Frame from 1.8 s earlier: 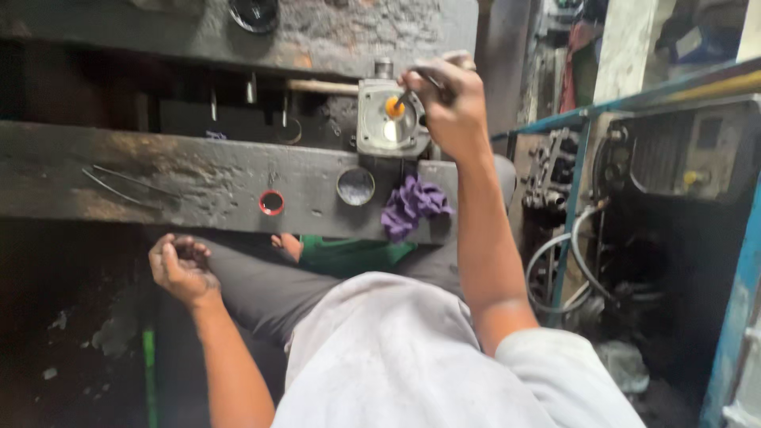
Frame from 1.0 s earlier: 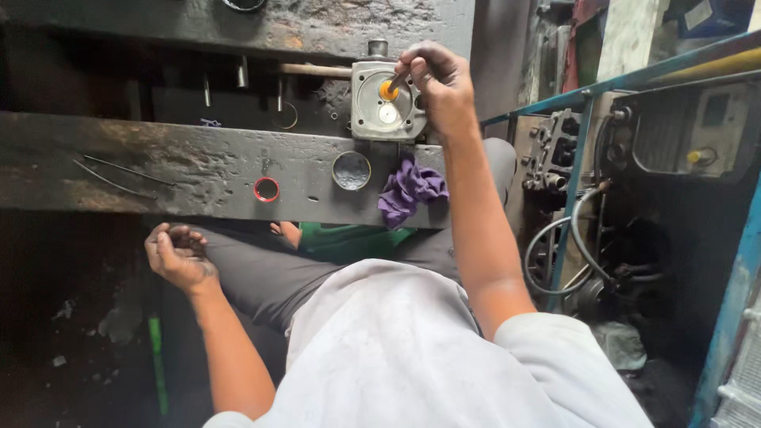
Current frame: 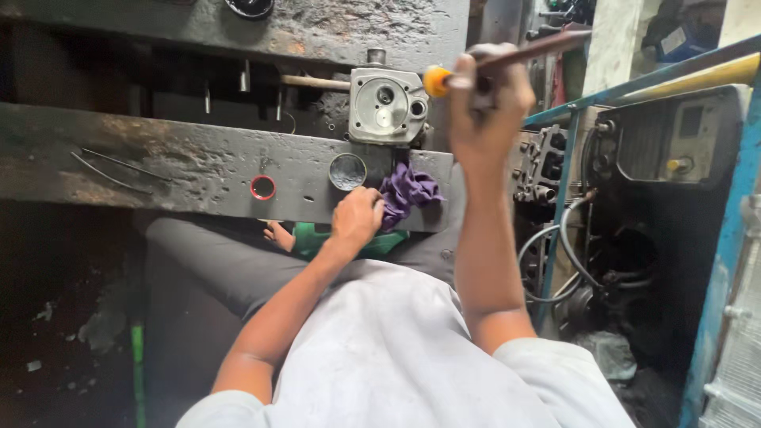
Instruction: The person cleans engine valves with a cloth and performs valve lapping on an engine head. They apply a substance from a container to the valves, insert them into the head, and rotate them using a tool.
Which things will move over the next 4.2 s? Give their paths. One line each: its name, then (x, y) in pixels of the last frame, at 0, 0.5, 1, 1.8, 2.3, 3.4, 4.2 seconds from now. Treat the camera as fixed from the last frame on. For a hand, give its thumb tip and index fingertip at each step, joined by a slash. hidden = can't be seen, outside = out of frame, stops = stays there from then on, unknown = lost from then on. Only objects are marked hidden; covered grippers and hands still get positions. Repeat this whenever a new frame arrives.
valve lapping stick with orange suction cup: (505, 61) (484, 191) (439, 214) (384, 190) (357, 211) stops
steel engine valve: (416, 89) (420, 209) (393, 240) (352, 236) (332, 227) (324, 235) (376, 253)
purple cloth: (408, 193) (404, 214) (393, 226) (349, 278) (333, 288) (359, 252) (358, 294)
left hand: (385, 202)/(378, 199) (379, 230)/(375, 223) (387, 246)/(383, 249) (339, 264)/(338, 269) (320, 268)/(327, 259) (279, 235)/(288, 213) (307, 251)/(301, 254)
right hand: (461, 67)/(470, 62) (478, 174)/(466, 186) (434, 195)/(426, 209) (393, 196)/(409, 194) (377, 224)/(371, 203) (446, 267)/(421, 255) (419, 276)/(408, 263)

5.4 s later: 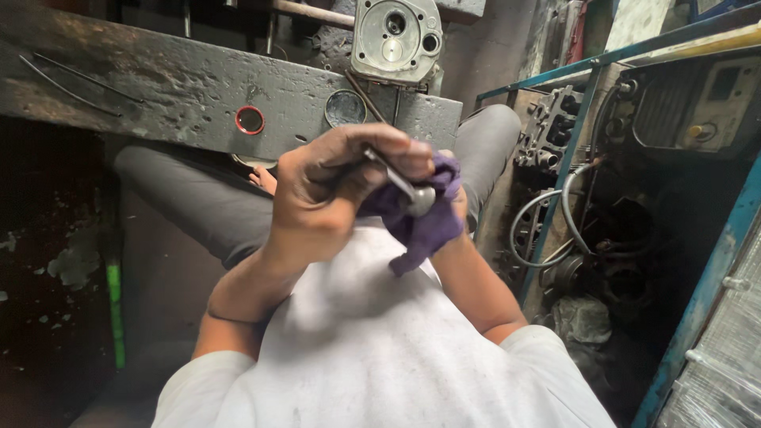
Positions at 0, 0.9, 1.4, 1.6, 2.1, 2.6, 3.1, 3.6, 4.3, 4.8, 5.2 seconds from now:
steel engine valve: (402, 183) (400, 207) (406, 201) (412, 192) (404, 187) (335, 139) hidden hidden (309, 137) stops
purple cloth: (426, 220) (402, 258) (403, 263) (405, 260) (400, 254) (430, 209) (408, 187) (383, 161) (385, 55) (409, 41) (413, 39)
left hand: (377, 170)/(398, 145) (376, 193)/(408, 172) (423, 199)/(388, 175) (415, 184)/(409, 164) (396, 174)/(405, 158) (343, 139)/(336, 129) (358, 166)/(338, 128) (352, 132)/(344, 121) (181, 171)/(169, 163) (152, 177)/(151, 171) (160, 173)/(161, 166)
right hand: (426, 178)/(427, 165) (400, 206)/(386, 179) (388, 183)/(367, 172) (400, 187)/(370, 176) (400, 190)/(380, 169) (476, 179)/(463, 149) (423, 159)/(413, 158) (407, 175)/(403, 166) (395, 62)/(384, 50) (437, 56)/(446, 56) (415, 36)/(424, 32)

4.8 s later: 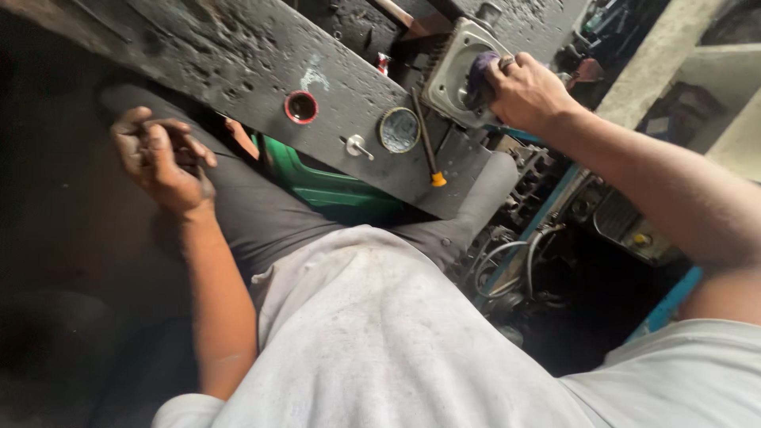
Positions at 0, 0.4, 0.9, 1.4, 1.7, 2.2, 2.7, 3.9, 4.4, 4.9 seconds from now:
purple cloth: (480, 78) (478, 74) (480, 82) (473, 269) (500, 237) (447, 189) (545, 137) (484, 69) (487, 80) (491, 91)
left hand: (151, 128)/(146, 114) (161, 123)/(160, 112) (159, 109)/(159, 97) (501, 245)/(515, 210) (496, 201)/(480, 184) (455, 154)/(446, 146) (480, 249)/(495, 220) (437, 242)/(456, 226) (429, 238)/(450, 222) (423, 229)/(443, 213)
right hand: (502, 108)/(508, 110) (483, 74)/(492, 73) (490, 54)/(482, 66) (489, 218)/(462, 209) (536, 280)/(530, 262) (447, 245)/(442, 237) (544, 138)/(543, 117) (478, 85)/(489, 83) (473, 95)/(483, 84) (488, 100)/(501, 93)

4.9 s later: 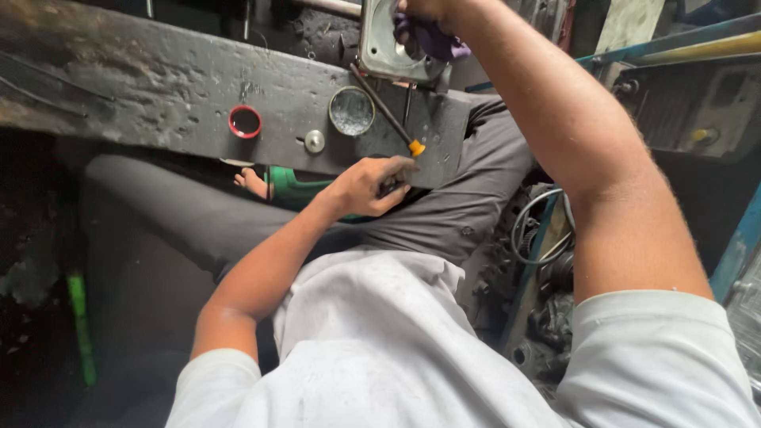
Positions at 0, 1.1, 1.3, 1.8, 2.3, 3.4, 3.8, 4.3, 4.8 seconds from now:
purple cloth: (433, 38) (425, 193) (440, 183) (461, 142) (402, 29) (428, 54) (436, 61) (396, 68) (440, 13)
left hand: (404, 191)/(415, 167) (397, 85)/(379, 110) (446, 123)/(435, 110) (428, 132)/(425, 114) (436, 159)/(437, 141) (421, 156)/(424, 134) (420, 154)/(422, 131) (424, 158)/(426, 138) (419, 159)/(423, 140)
right hand: (434, 48)/(445, 36) (436, 209)/(420, 179) (449, 204)/(438, 170) (496, 140)/(472, 137) (421, 48)/(404, 25) (412, 62)/(420, 58) (420, 52)/(424, 49) (384, 29)/(382, 36) (376, 44)/(385, 45)

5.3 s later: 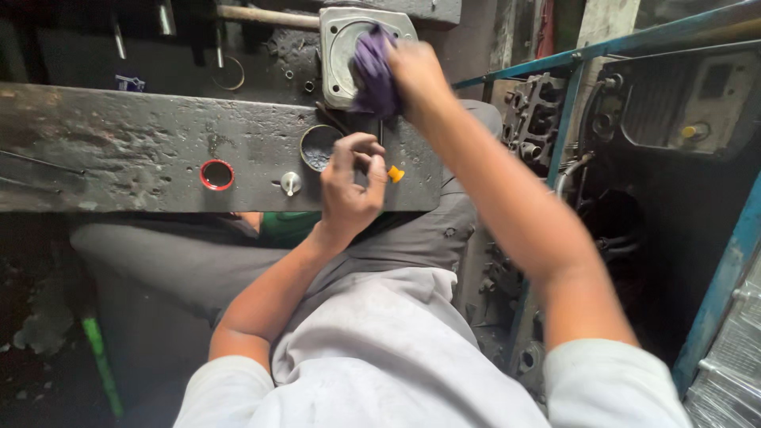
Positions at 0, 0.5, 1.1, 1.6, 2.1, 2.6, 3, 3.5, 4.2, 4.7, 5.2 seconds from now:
purple cloth: (375, 71) (412, 190) (413, 195) (399, 201) (434, 170) (376, 37) (431, 46) (397, 16) (403, 170) (430, 172) (446, 163)
left hand: (378, 158)/(371, 139) (402, 199)/(398, 179) (394, 190)/(382, 157) (393, 176)/(391, 178) (416, 186)/(418, 175) (422, 212)/(432, 183) (418, 202)/(427, 176) (413, 200)/(423, 174) (385, 149)/(377, 128) (402, 169)/(398, 162) (435, 168)/(428, 157)
right hand: (380, 38)/(374, 52) (449, 185)/(423, 168) (441, 211)/(437, 194) (419, 215)/(415, 165) (454, 169)/(431, 153) (396, 49)/(384, 32) (398, 90)/(405, 84) (386, 76)/(395, 75) (418, 145)/(403, 138) (459, 168)/(465, 165) (467, 175)/(461, 139)

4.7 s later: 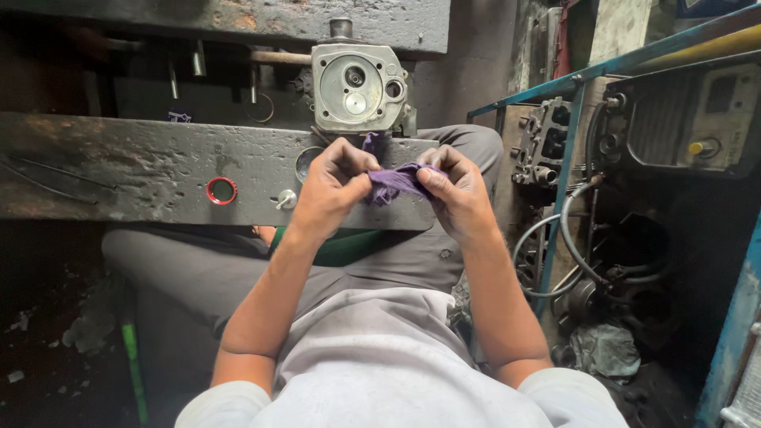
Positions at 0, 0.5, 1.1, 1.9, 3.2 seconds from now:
steel engine valve: (285, 200) (285, 200) (285, 200) (285, 200) (364, 202)
purple cloth: (397, 181) (407, 170) (393, 187) (411, 119) (375, 237)
left hand: (370, 179)/(364, 172) (393, 175)/(386, 165) (392, 146)/(387, 150) (384, 190)/(396, 153) (352, 195)/(359, 181)
right hand: (425, 174)/(433, 172) (429, 180)/(421, 147) (395, 187)/(401, 193) (403, 152)/(393, 146) (382, 227)/(377, 192)

